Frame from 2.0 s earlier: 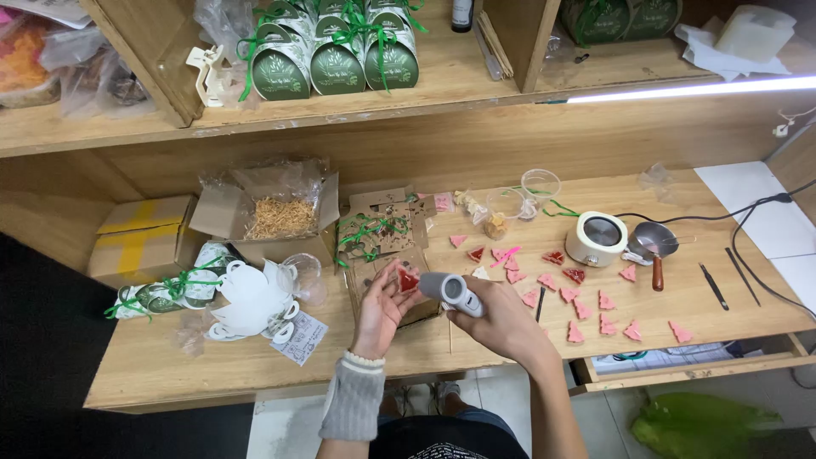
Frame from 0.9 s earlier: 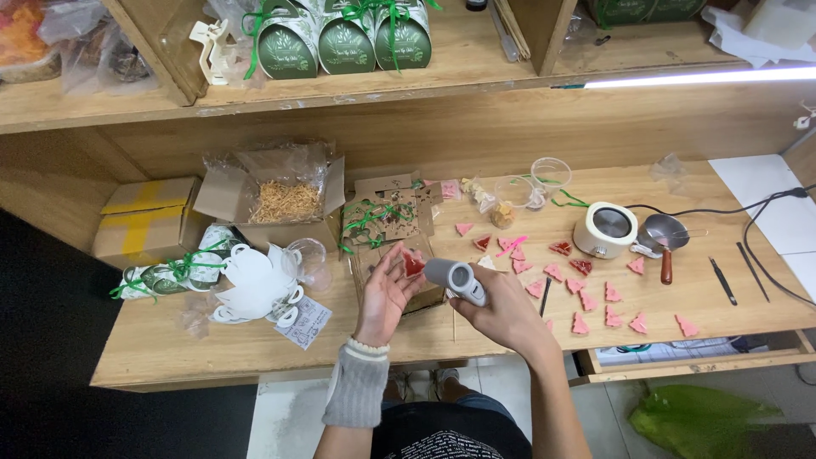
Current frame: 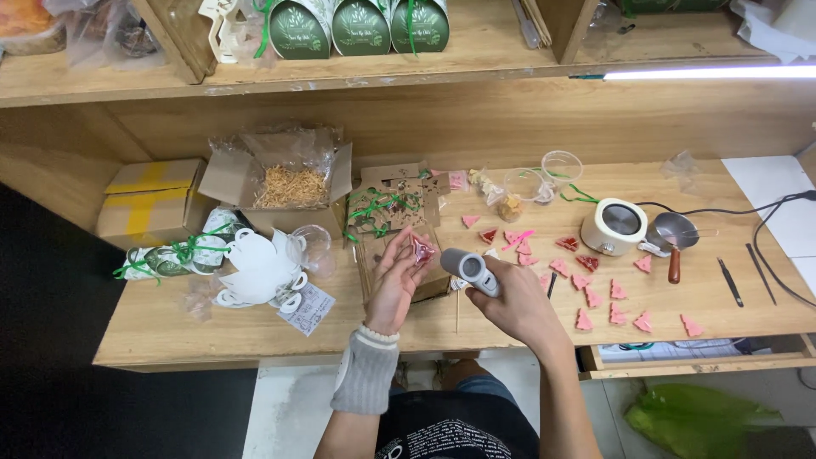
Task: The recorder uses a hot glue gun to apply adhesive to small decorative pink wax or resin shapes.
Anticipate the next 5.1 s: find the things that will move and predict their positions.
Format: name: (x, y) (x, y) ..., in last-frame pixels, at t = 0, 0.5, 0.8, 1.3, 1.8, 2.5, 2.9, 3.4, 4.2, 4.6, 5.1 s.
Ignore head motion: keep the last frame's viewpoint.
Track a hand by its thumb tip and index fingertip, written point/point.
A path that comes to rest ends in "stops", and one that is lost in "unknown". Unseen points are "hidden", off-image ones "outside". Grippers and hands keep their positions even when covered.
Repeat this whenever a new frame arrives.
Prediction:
grey handheld gun-shaped tool: (471, 269) (471, 272) (459, 240) (446, 239) (453, 248) (466, 245) (474, 255) (468, 281) (439, 260) (439, 255) (463, 270)
red-pink tree-shaped wax piece: (422, 251) (428, 259) (431, 261) (430, 259) (426, 262) (431, 257) (428, 255) (424, 254) (419, 264) (447, 270) (480, 277)
left hand: (409, 257)/(409, 227) (410, 260)/(418, 236) (409, 259)/(422, 238) (402, 254)/(420, 235) (401, 253)/(418, 234) (407, 254)/(420, 233) (408, 254)/(413, 228) (412, 260)/(412, 231) (411, 261)/(413, 249) (403, 258)/(405, 248) (431, 265)/(435, 254)
right hand: (470, 293)/(477, 275) (470, 297)/(473, 276) (470, 267)/(472, 248) (470, 257)/(460, 242) (478, 271)/(470, 253) (487, 271)/(483, 253) (476, 281)/(479, 258) (455, 303)/(464, 280) (448, 286)/(455, 268) (445, 285)/(452, 263) (467, 297)/(476, 283)

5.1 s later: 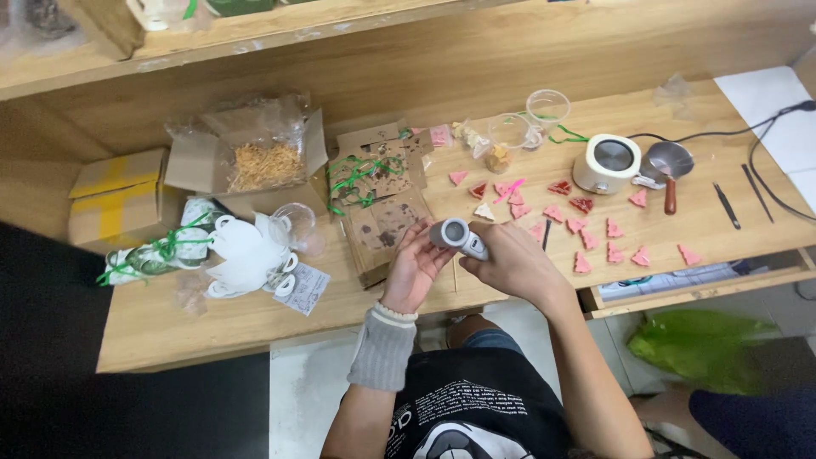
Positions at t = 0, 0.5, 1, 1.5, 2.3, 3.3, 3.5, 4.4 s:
grey handheld gun-shaped tool: (458, 236) (549, 252) (617, 186) (600, 180) (609, 185) (498, 180) (494, 180) (520, 230)
red-pink tree-shaped wax piece: (477, 237) (511, 240) (542, 203) (520, 207) (502, 193) (417, 213) (412, 220) (435, 212)
left hand: (425, 233)/(427, 221) (518, 261)/(513, 223) (545, 209)/(534, 188) (522, 210)/(512, 192) (497, 181)/(497, 175) (396, 206)/(404, 199) (390, 213)/(398, 206) (414, 202)/(423, 197)
right hand: (465, 264)/(473, 248) (540, 273)/(542, 250) (610, 201)/(613, 192) (604, 196)/(604, 191) (610, 201)/(611, 197) (508, 196)/(509, 188) (503, 196)/(505, 189) (528, 248)/(528, 238)

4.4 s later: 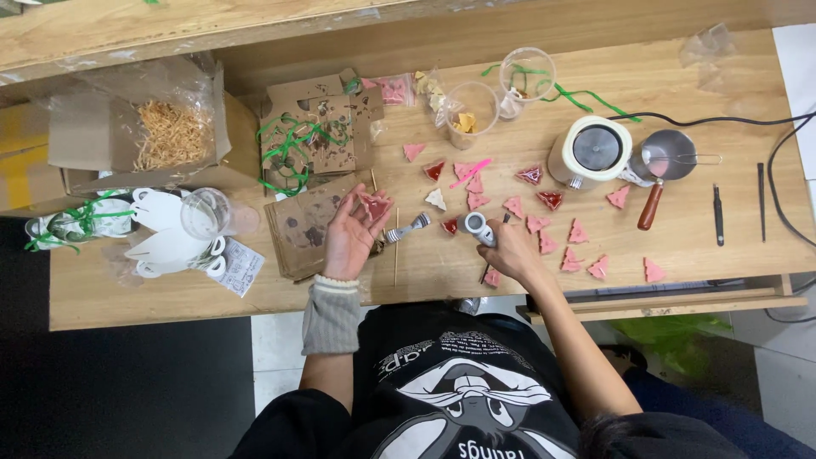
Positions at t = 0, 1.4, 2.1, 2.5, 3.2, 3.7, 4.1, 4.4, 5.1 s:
grey handheld gun-shaped tool: (478, 227) (579, 187) (560, 177) (472, 173) (457, 175) (452, 175) (455, 182) (464, 190) (387, 204)
red-pink tree-shaped wax piece: (375, 207) (436, 186) (422, 184) (388, 224) (372, 214) (364, 189) (359, 191) (363, 195) (372, 195)
left hand: (347, 198)/(363, 186) (414, 167)/(431, 161) (399, 170)/(415, 158) (363, 215)/(375, 201) (346, 203)/(362, 189) (346, 173)/(367, 165) (343, 174)/(366, 167) (347, 177)/(370, 172) (357, 177)/(380, 169)
right hand: (482, 251)/(487, 236) (571, 211)/(578, 197) (555, 202)/(561, 184) (478, 202)/(479, 185) (458, 201)/(463, 182) (443, 202)/(457, 191) (440, 206)/(456, 192) (446, 210)/(463, 200) (372, 224)/(389, 210)

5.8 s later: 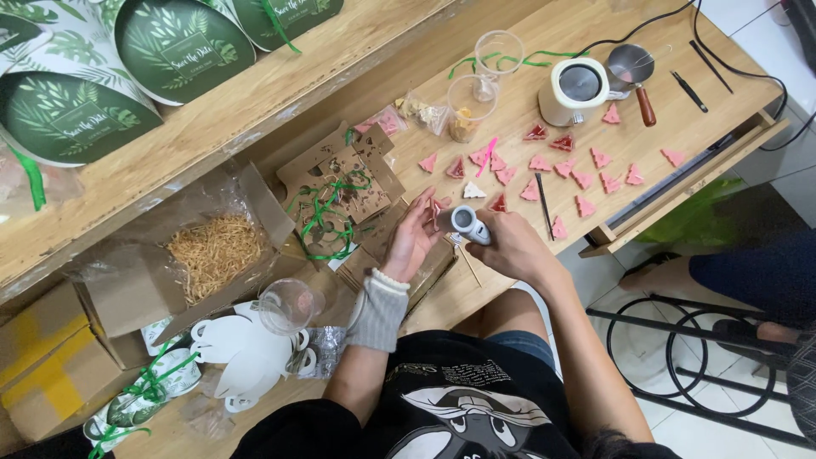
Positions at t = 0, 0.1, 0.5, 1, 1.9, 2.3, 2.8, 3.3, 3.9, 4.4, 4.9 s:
grey handheld gun-shaped tool: (465, 222) (467, 214) (469, 214) (468, 210) (492, 200) (501, 199) (489, 205) (478, 216) (489, 207) (476, 214) (481, 193)
red-pink tree-shaped wax piece: (436, 212) (434, 212) (435, 211) (426, 205) (443, 208) (445, 207) (445, 206) (441, 205) (446, 209) (439, 204) (452, 205)
left hand: (420, 203)/(432, 188) (419, 202)/(430, 186) (426, 221)/(426, 186) (407, 200)/(430, 192) (428, 209)/(433, 187) (430, 208)/(435, 186) (431, 209)/(435, 184) (429, 208)/(433, 183) (433, 213)/(436, 187) (431, 209)/(434, 185) (439, 208)/(442, 182)
right hand: (470, 249)/(473, 228) (469, 239)/(471, 218) (476, 244)/(476, 222) (472, 244)/(469, 217) (489, 231)/(489, 208) (497, 229)/(499, 205) (494, 235)/(490, 209) (487, 244)/(488, 225) (495, 235)/(495, 214) (487, 243)/(485, 219) (488, 222)/(496, 203)

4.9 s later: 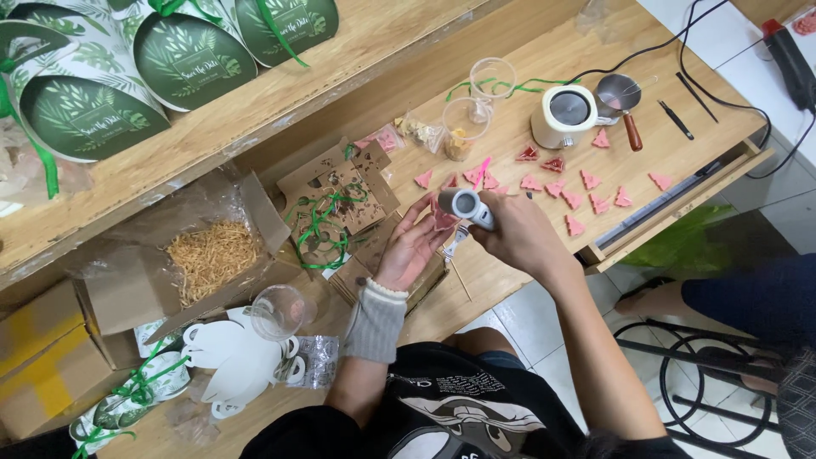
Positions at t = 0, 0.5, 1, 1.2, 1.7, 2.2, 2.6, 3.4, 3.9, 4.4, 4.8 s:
grey handheld gun-shaped tool: (467, 205) (468, 209) (466, 209) (465, 221) (468, 215) (467, 222) (469, 208) (483, 219) (486, 230) (478, 235) (448, 266)
left hand: (429, 220)/(433, 196) (423, 216)/(434, 199) (420, 218)/(431, 198) (418, 217)/(428, 198) (420, 217)/(429, 199) (419, 219)/(429, 200) (411, 215)/(433, 206) (411, 206)/(447, 198) (401, 203)/(447, 198) stops
right hand: (473, 232)/(481, 214) (476, 234)/(478, 213) (477, 229)/(478, 209) (478, 247)/(478, 228) (480, 242)/(482, 223) (479, 249)/(477, 231) (480, 232)/(488, 217) (490, 245)/(491, 224) (490, 258)/(485, 231) (484, 264)/(478, 239) (445, 292)/(437, 268)

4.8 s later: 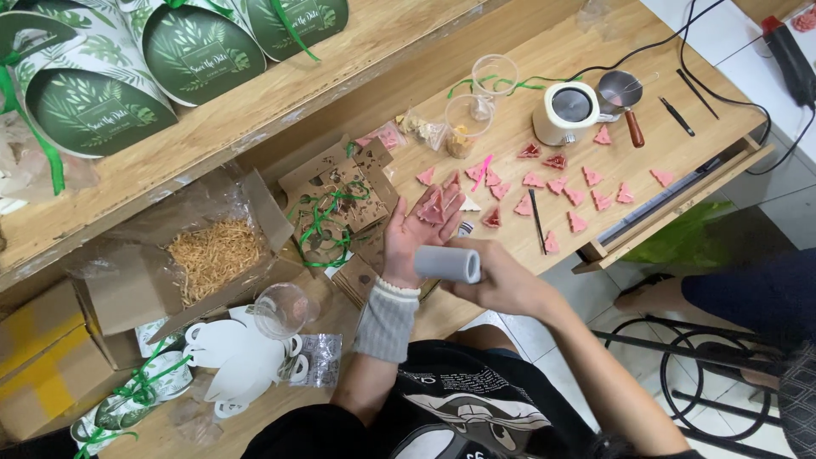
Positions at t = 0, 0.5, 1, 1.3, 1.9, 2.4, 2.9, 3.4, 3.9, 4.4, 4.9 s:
grey handheld gun-shaped tool: (449, 264) (464, 223) (462, 226) (466, 222) (464, 221) (466, 242) (487, 246) (492, 233) (491, 227) (482, 241) (480, 250)
red-pink tree-shaped wax piece: (432, 210) (381, 207) (423, 224) (427, 223) (432, 225) (434, 228) (452, 229) (455, 236) (451, 235) (443, 231) (445, 228)
left hand: (401, 197)/(437, 186) (350, 201)/(382, 183) (398, 207)/(429, 198) (400, 208)/(430, 199) (408, 209)/(437, 201) (411, 210)/(443, 199) (431, 209)/(466, 202) (434, 214)/(466, 209) (427, 215)/(456, 209) (423, 210)/(457, 204) (420, 211)/(453, 203)
right hand: (445, 290)/(438, 266) (447, 242)/(443, 229) (461, 253)/(454, 227) (463, 246)/(465, 224) (468, 241)/(473, 223) (473, 268)/(462, 243) (491, 271)/(480, 236) (491, 255)/(494, 233) (491, 249)/(495, 229) (484, 269)/(481, 245) (484, 275)/(469, 240)

